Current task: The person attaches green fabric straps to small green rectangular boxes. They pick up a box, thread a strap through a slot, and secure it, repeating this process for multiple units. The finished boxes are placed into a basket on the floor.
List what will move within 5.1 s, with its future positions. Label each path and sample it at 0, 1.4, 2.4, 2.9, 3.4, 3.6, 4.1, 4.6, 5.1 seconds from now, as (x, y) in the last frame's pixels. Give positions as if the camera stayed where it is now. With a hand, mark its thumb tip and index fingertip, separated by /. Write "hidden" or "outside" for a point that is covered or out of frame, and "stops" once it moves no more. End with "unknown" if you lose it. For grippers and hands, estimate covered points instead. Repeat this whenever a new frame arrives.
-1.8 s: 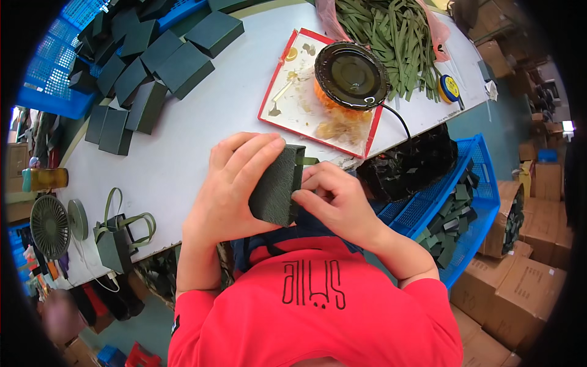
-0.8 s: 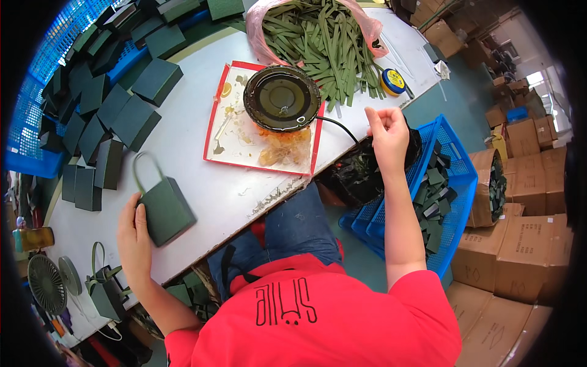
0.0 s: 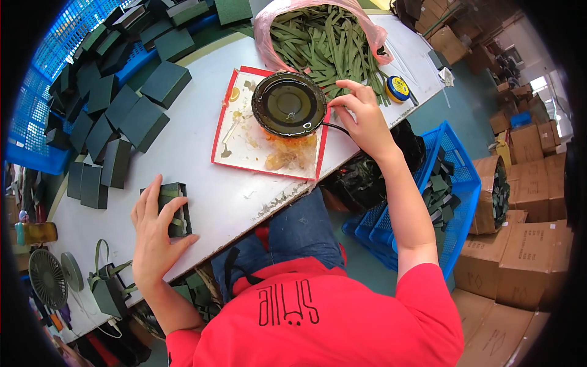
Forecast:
dark green box: (171, 209) (193, 209) (228, 226) (222, 219) (224, 220) (232, 221) (223, 215) (200, 225) (209, 224)
green fabric strap: (176, 218) (194, 215) (226, 231) (219, 224) (221, 226) (231, 228) (220, 224) (192, 233) (203, 233)
green fabric strap: hidden (313, 153) (252, 238) (251, 230) (251, 230) (252, 228) (255, 224) (283, 201) (282, 202)
left hand: (188, 241)/(180, 203) (204, 234)/(182, 182) (244, 253)/(226, 187) (235, 241)/(217, 182) (238, 242)/(219, 182) (243, 242)/(228, 184) (245, 236)/(211, 177) (223, 251)/(185, 193) (230, 252)/(198, 192)
right hand: (341, 108)/(337, 102) (316, 136)/(322, 145) (249, 241)/(262, 244) (259, 214)/(253, 209) (260, 226)/(261, 213) (249, 229)/(260, 232) (262, 237)/(261, 260) (331, 169)/(317, 158) (318, 144)/(312, 149)

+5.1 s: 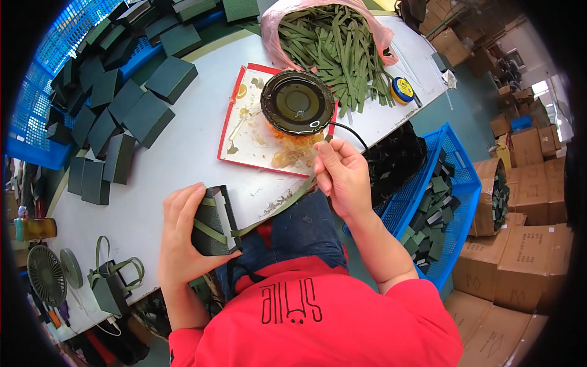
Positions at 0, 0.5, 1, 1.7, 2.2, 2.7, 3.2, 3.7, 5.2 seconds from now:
dark green box: (215, 221) (228, 221) (231, 221) (238, 228) (241, 234) (239, 231) (244, 230) (242, 225) (154, 207)
green fabric strap: (208, 230) (222, 230) (226, 230) (232, 234) (237, 239) (234, 237) (240, 237) (239, 233) (150, 207)
green fabric strap: (289, 200) (297, 203) (297, 201) (291, 245) (293, 251) (289, 226) (281, 243) (288, 222) (189, 156)
left hand: (235, 249)/(204, 188) (243, 250)/(219, 186) (246, 251)/(223, 187) (256, 257)/(232, 187) (252, 255)/(241, 192) (248, 254)/(236, 191) (251, 251)/(243, 191) (249, 248)/(238, 187) (174, 221)/(140, 180)
right hand: (326, 143)/(319, 148) (320, 142)/(315, 148) (316, 132)/(317, 145) (272, 206)/(276, 210) (262, 208)/(273, 216) (278, 187)/(265, 189) (267, 205)/(274, 203) (279, 192)/(282, 191) (384, 142)/(377, 130)

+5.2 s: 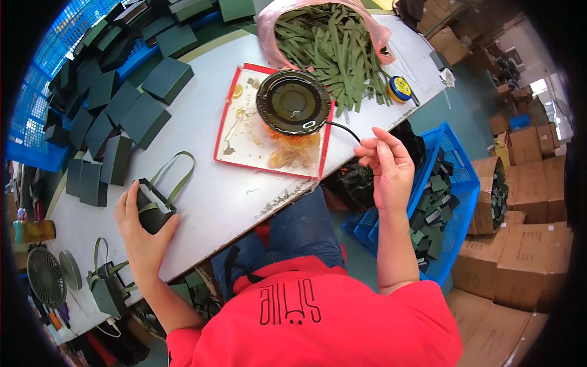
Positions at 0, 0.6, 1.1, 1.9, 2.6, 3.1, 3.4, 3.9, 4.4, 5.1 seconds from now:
dark green box: (153, 207) (92, 267) (105, 251) hidden hidden hidden hidden hidden hidden hidden
dark green box with handles: (108, 292) (101, 299) (96, 303) hidden hidden hidden hidden hidden hidden hidden
dark green box: (116, 160) (116, 160) (116, 160) (116, 160) (138, 156) (190, 209) (190, 209) (197, 213) (207, 205) (206, 208)
dark green box: (93, 184) (93, 184) (93, 184) (93, 184) (96, 185) (121, 198) stops
green fabric strap: (149, 207) (89, 263) hidden hidden hidden hidden hidden hidden hidden hidden
green fabric strap: (188, 156) (88, 214) (103, 218) hidden hidden hidden hidden hidden hidden hidden
green fabric strap: hidden hidden hidden hidden hidden hidden hidden (368, 115) (338, 137) (321, 155)
left hand: (172, 221)/(139, 181) (108, 260)/(72, 255) (123, 258)/(102, 240) (113, 304)/(105, 306) (156, 173)/(138, 139) (195, 236)/(199, 194) (210, 228)/(186, 183) (208, 239)/(200, 195) (219, 229)/(210, 186) (221, 234)/(204, 183)
right hand: (384, 142)/(376, 130) (382, 136)/(379, 127) (377, 129)/(373, 119) (390, 127)/(385, 116) (388, 143)/(384, 136) (383, 126)/(379, 115) (363, 111)/(354, 101) (369, 111)/(371, 107) (339, 147)/(334, 151) (321, 132)/(324, 144)

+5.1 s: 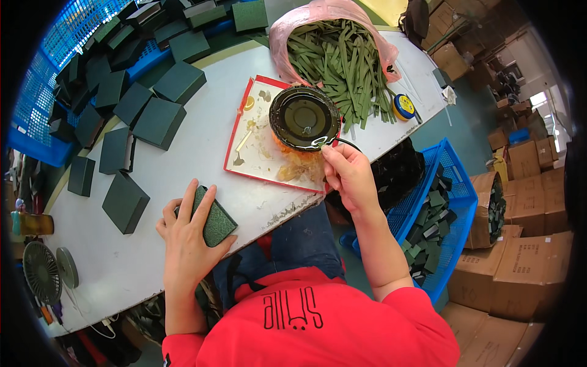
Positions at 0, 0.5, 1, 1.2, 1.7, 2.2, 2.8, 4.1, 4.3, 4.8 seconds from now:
dark green box: (211, 217) (224, 220) (239, 233) (240, 235) (246, 239) (233, 223) (202, 235) (243, 234) (239, 235) (246, 249)
green fabric strap: (326, 170) (309, 192) (266, 206) (267, 205) (277, 210) (270, 232) (282, 216) (295, 211) (296, 221) (280, 262)
left hand: (225, 243)/(210, 192) (238, 249)/(210, 187) (248, 260)/(238, 192) (248, 261)/(241, 193) (247, 258)/(248, 203) (243, 247)/(225, 186) (216, 259)/(189, 202) (245, 260)/(238, 200) (246, 261)/(236, 200) (253, 273)/(248, 207)
right hand: (327, 147)/(328, 158) (312, 191)/(313, 196) (265, 248)/(276, 249) (264, 249)/(278, 250) (263, 250)/(277, 254) (275, 253)/(265, 256) (348, 184)/(332, 175) (331, 149)/(326, 162) (328, 170)/(324, 183) (273, 227)/(281, 238)

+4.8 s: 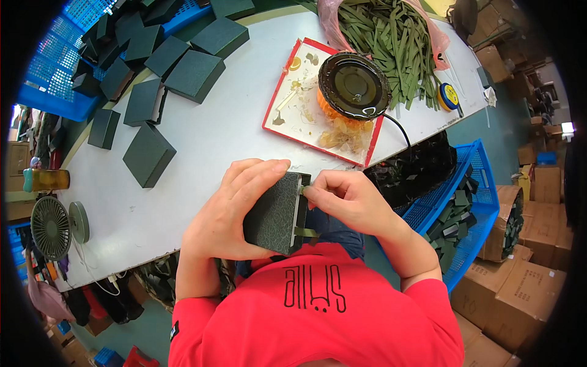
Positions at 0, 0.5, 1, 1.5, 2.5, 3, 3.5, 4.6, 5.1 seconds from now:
dark green box: (277, 214) (280, 220) (271, 212) (281, 217) (251, 197) (212, 183) (214, 176) (224, 184) (224, 181)
green fabric strap: (310, 233) (313, 220) (317, 208) (311, 232) (315, 192) (195, 117) hidden (223, 190) (221, 188)
left hand: (279, 241)/(288, 168) (277, 241)/(295, 181) (273, 239)/(281, 171) (278, 240)/(296, 179) (255, 224)/(253, 164) (186, 174)/(182, 168) (229, 209)/(218, 197) (239, 211)/(223, 154) (241, 208)/(223, 151)
right hand: (308, 194)/(315, 207) (308, 200)/(321, 207) (326, 171)/(310, 178) (306, 185)/(307, 200) (352, 162)/(346, 162) (412, 93)/(410, 96) (405, 88)/(406, 93) (399, 113)/(396, 103) (421, 109)/(424, 108)

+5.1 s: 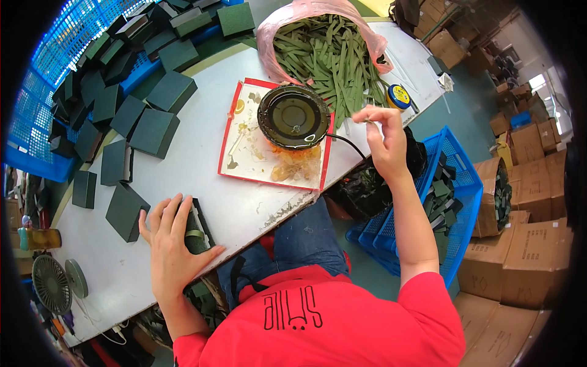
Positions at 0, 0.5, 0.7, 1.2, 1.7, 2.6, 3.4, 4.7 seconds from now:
dark green box: (195, 228) (203, 226) (203, 227) (205, 226) (229, 231) (244, 237) (228, 236) (234, 236)
green fabric strap: (194, 234) (204, 240) (204, 241) (206, 240) (222, 246) (244, 253) (222, 253) (230, 253)
green fabric strap: (369, 122) (322, 155) (321, 156) (321, 157) (267, 238) hidden (284, 225) (282, 212)
left hand: (216, 249)/(188, 202) (223, 251)/(201, 202) (223, 252)/(201, 202) (221, 251)/(200, 201) (248, 259)/(224, 192) (257, 257)/(245, 203) (251, 263)/(221, 201) (254, 266)/(231, 202)
right hand: (366, 121)/(368, 118) (325, 148)/(323, 153) (323, 144)/(322, 151) (322, 145)/(327, 154) (273, 241)/(279, 242) (259, 248)/(272, 256) (322, 194)/(304, 189) (314, 145)/(311, 157)

